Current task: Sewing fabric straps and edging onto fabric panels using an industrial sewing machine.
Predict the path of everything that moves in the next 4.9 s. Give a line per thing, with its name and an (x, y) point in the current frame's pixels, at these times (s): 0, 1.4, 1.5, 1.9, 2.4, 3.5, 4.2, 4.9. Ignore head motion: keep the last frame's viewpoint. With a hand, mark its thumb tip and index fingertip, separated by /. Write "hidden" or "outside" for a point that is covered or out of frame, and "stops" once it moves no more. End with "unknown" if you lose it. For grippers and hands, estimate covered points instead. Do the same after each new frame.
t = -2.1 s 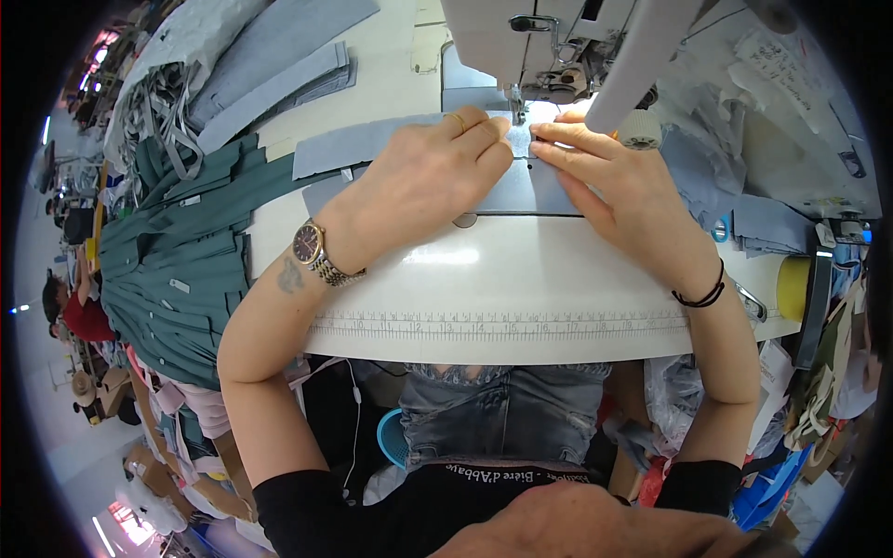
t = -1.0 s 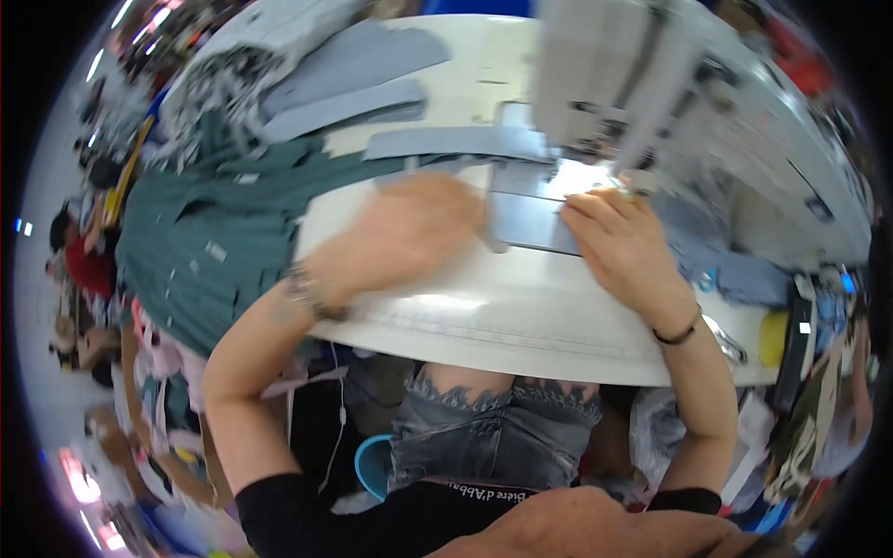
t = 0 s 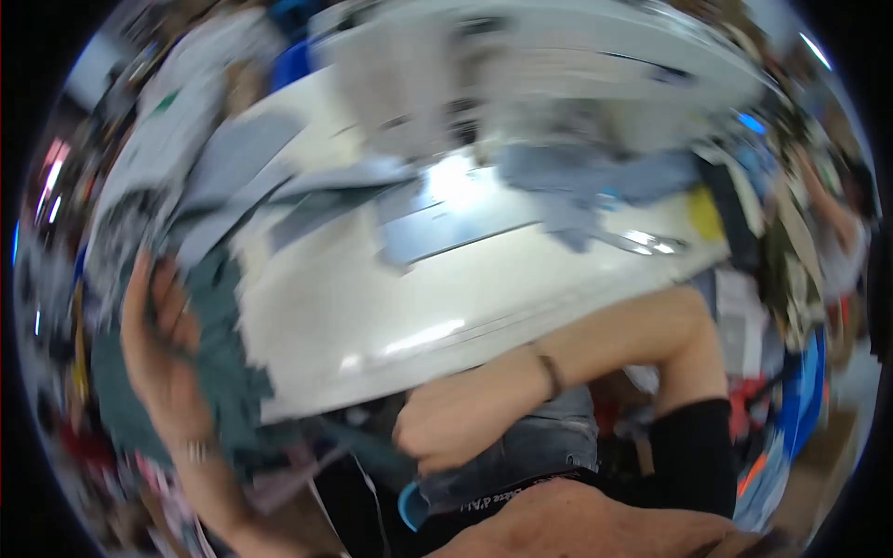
long green zipper tape: (328, 432) (359, 272) (322, 270) (276, 252) (255, 218) (256, 224) (258, 227) (238, 248)
gray lining fabric piece: (310, 220) (419, 210) (419, 211) (397, 204) (405, 236) (427, 227) (428, 226) hidden
left hand: (140, 266)/(158, 254) (308, 278)/(312, 273) (252, 274)/(254, 269) (423, 276)/(410, 247) (402, 214)/(390, 209) (408, 240)/(428, 207) (416, 252)/(433, 221) (192, 235)/(183, 237)
right hand: (429, 461)/(430, 444) (441, 297)/(408, 277) (449, 286)/(413, 271) (446, 274)/(421, 257) (454, 298)/(422, 248) (471, 238)/(453, 225) (479, 218)/(453, 206) (480, 226)/(454, 213)

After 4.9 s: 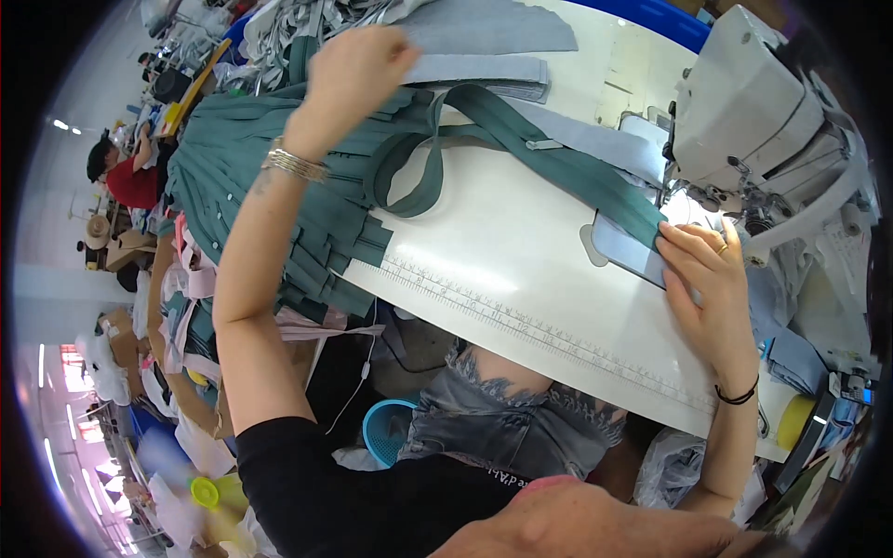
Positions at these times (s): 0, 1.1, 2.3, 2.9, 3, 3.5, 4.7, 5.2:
long green zipper tape: (467, 100) (525, 115) (507, 100) (491, 99) (492, 99) (494, 99) (474, 95) (539, 140)
gray-blue fabric strip: (586, 137) (586, 137) (586, 137) (586, 137) (586, 137) (586, 137) (586, 137) (545, 122)
narrow gray ribbon loop: hidden (628, 326) (641, 244) (639, 240) (643, 245) (647, 243) (650, 227) (580, 179)
left hand: (415, 54)/(402, 49) (546, 338)/(571, 339) (608, 227)/(625, 220) (616, 230)/(614, 220) (625, 230)/(627, 223) (634, 237)/(635, 233) (621, 223)/(644, 213) (487, 100)/(494, 88)
right hand: (675, 272)/(666, 243) (633, 242)/(639, 240) (656, 263)/(655, 250) (666, 271)/(659, 247) (670, 269)/(660, 245) (665, 262)/(659, 243) (663, 267)/(659, 242) (644, 246)/(644, 230)

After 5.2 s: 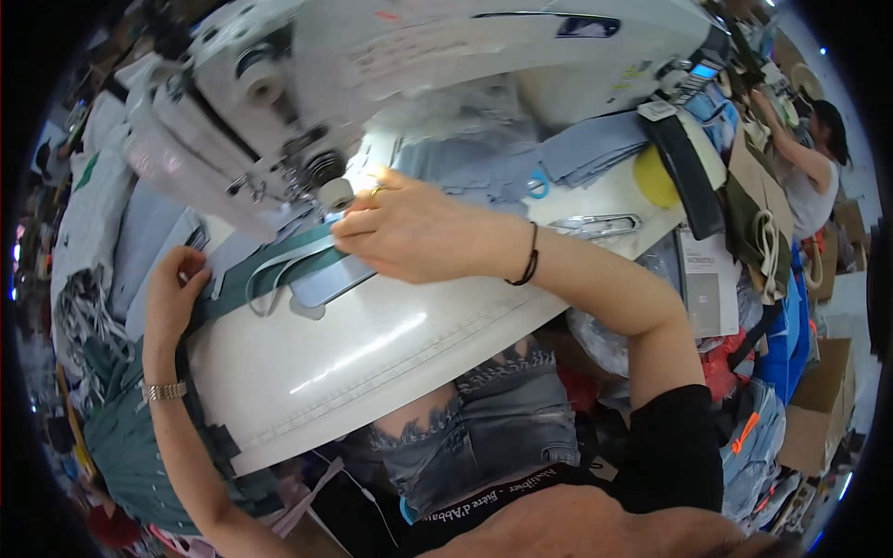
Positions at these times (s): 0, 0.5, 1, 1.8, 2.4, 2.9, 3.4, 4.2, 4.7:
long green zipper tape: (223, 290) (227, 290) (167, 314) (172, 309) (169, 305) (174, 304) (167, 306) (161, 322) (195, 335)
gray-blue fabric strip: (240, 247) (232, 251) (299, 203) (302, 189) (294, 175) (307, 195) (298, 185) (285, 225) (380, 330)
narrow gray ribbon loop: (272, 275) (272, 280) hidden hidden (257, 265) (267, 268) (252, 252) (235, 297) hidden
left hand: (203, 273)/(198, 259) (190, 258)/(184, 241) (322, 262)/(321, 248) (328, 259)/(331, 240) (326, 249)/(327, 227) (334, 269)/(329, 243) (323, 249)/(322, 227) (303, 300)/(304, 274) (381, 425)/(353, 392)
right hand: (365, 252)/(353, 242) (365, 258)/(356, 249) (391, 251)/(366, 244) (402, 254)/(377, 234) (393, 251)/(369, 228) (393, 245)/(367, 225) (391, 235)/(361, 211) (386, 194)/(379, 159) (388, 344)/(356, 336)

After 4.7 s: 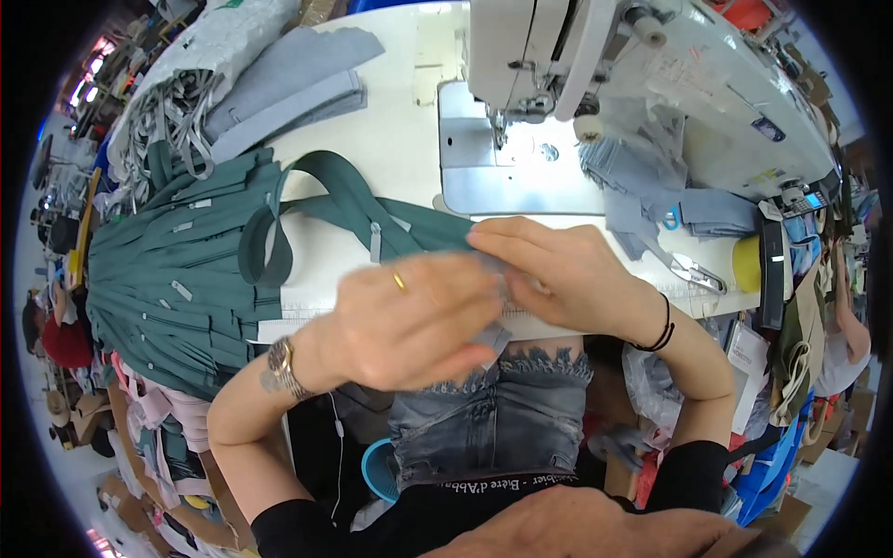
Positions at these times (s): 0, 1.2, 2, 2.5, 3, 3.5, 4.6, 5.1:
long green zipper tape: (324, 167) (320, 141) (322, 136) (326, 142) (307, 130) (306, 129) (274, 158) (366, 229)
gray-blue fabric strip: (488, 265) (478, 221) (474, 198) (463, 183) (471, 144) (469, 138) (417, 130) (419, 138)
gray lining fabric piece: (491, 339) (527, 214) (524, 188) hidden hidden hidden hidden hidden
narrow gray ribbon loop: hidden (536, 283) (527, 276) (458, 280) (408, 152) (410, 142) hidden hidden
left hand: (481, 343)/(476, 297) (469, 180)/(495, 162) (468, 154)/(485, 138) (492, 189)/(496, 156) (464, 204)/(487, 180) (466, 183)/(495, 159) (455, 193)/(435, 156) (359, 139)/(360, 133)
right hand: (510, 274)/(491, 251) (539, 176)/(532, 166) (540, 156)/(531, 143) (509, 207)/(500, 184) (524, 189)/(522, 176) (533, 177)/(524, 161) (544, 176)/(529, 153) (455, 250)/(451, 234)

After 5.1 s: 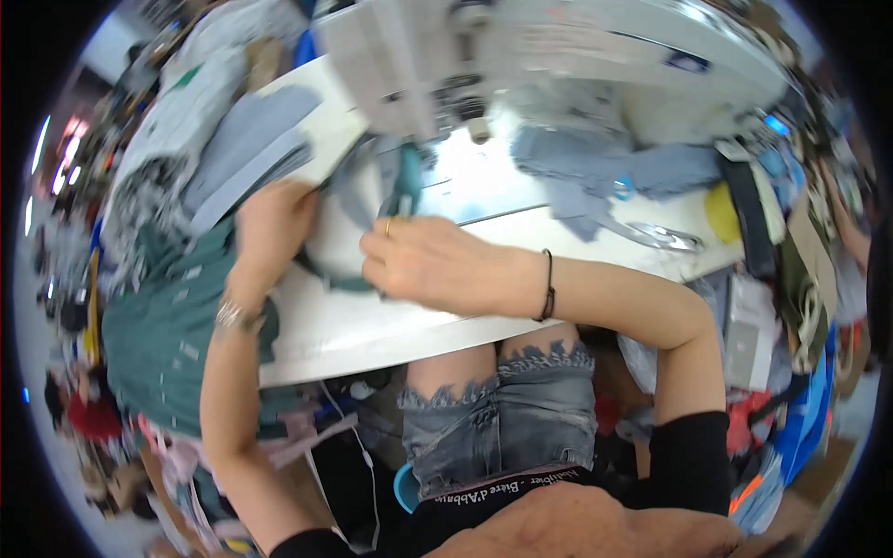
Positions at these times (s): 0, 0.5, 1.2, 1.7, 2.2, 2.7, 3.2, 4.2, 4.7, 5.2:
long green zipper tape: (328, 276) (351, 373) (331, 300) (356, 307) (353, 317) (357, 314) (354, 320) (348, 322) (356, 330) (358, 320)
gray-blue fabric strip: (356, 181) (445, 271) (473, 321) (454, 272) (435, 264) (428, 224) (429, 216) (415, 203) (410, 213) (418, 196)
left hand: (307, 194)/(308, 188) (397, 213)/(408, 205) (452, 291)/(464, 267) (419, 182)/(404, 158) (410, 193)/(405, 170) (415, 203)/(422, 179) (421, 213)/(432, 190) (425, 227)/(424, 178) (386, 207)/(396, 192) (416, 206)/(416, 195)
right hand: (408, 277)/(402, 264) (477, 369)/(463, 343) (505, 342)/(466, 329) (457, 238)/(433, 213) (461, 268)/(428, 241) (450, 301)/(410, 274) (448, 313)/(406, 294) (481, 161)/(482, 151) (442, 240)/(445, 225) (453, 256)/(432, 240)

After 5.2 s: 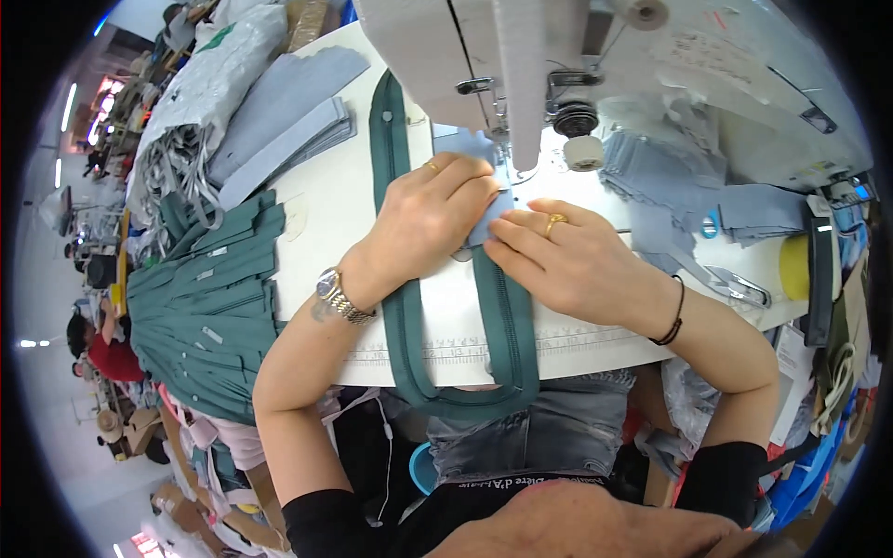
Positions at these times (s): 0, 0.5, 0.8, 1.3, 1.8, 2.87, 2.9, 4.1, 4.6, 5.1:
long green zipper tape: (405, 321) (404, 319) (404, 304) (409, 310) (422, 294) (391, 283) (402, 291) (430, 261) stops
gray-blue fabric strip: (488, 188) (491, 190) (492, 169) (461, 119) (445, 73) (492, 306) (499, 310) (511, 283) (507, 278) (505, 242)
left hand: (485, 198)/(486, 186) (492, 207)/(489, 187) (489, 188)/(493, 162) (487, 174)/(500, 144) (490, 162)/(478, 132) (424, 253)/(456, 218) (441, 252)/(474, 213) (478, 221)/(495, 164) (478, 207)/(488, 155) (475, 215)/(499, 170)
right hand: (519, 264)/(500, 243) (533, 267)/(507, 243) (532, 258)/(507, 230) (536, 240)/(506, 205) (532, 236)/(498, 205) (573, 426)/(571, 416) (551, 450)/(547, 440) (542, 247)/(532, 229) (546, 234)/(531, 217) (548, 211)/(522, 185)

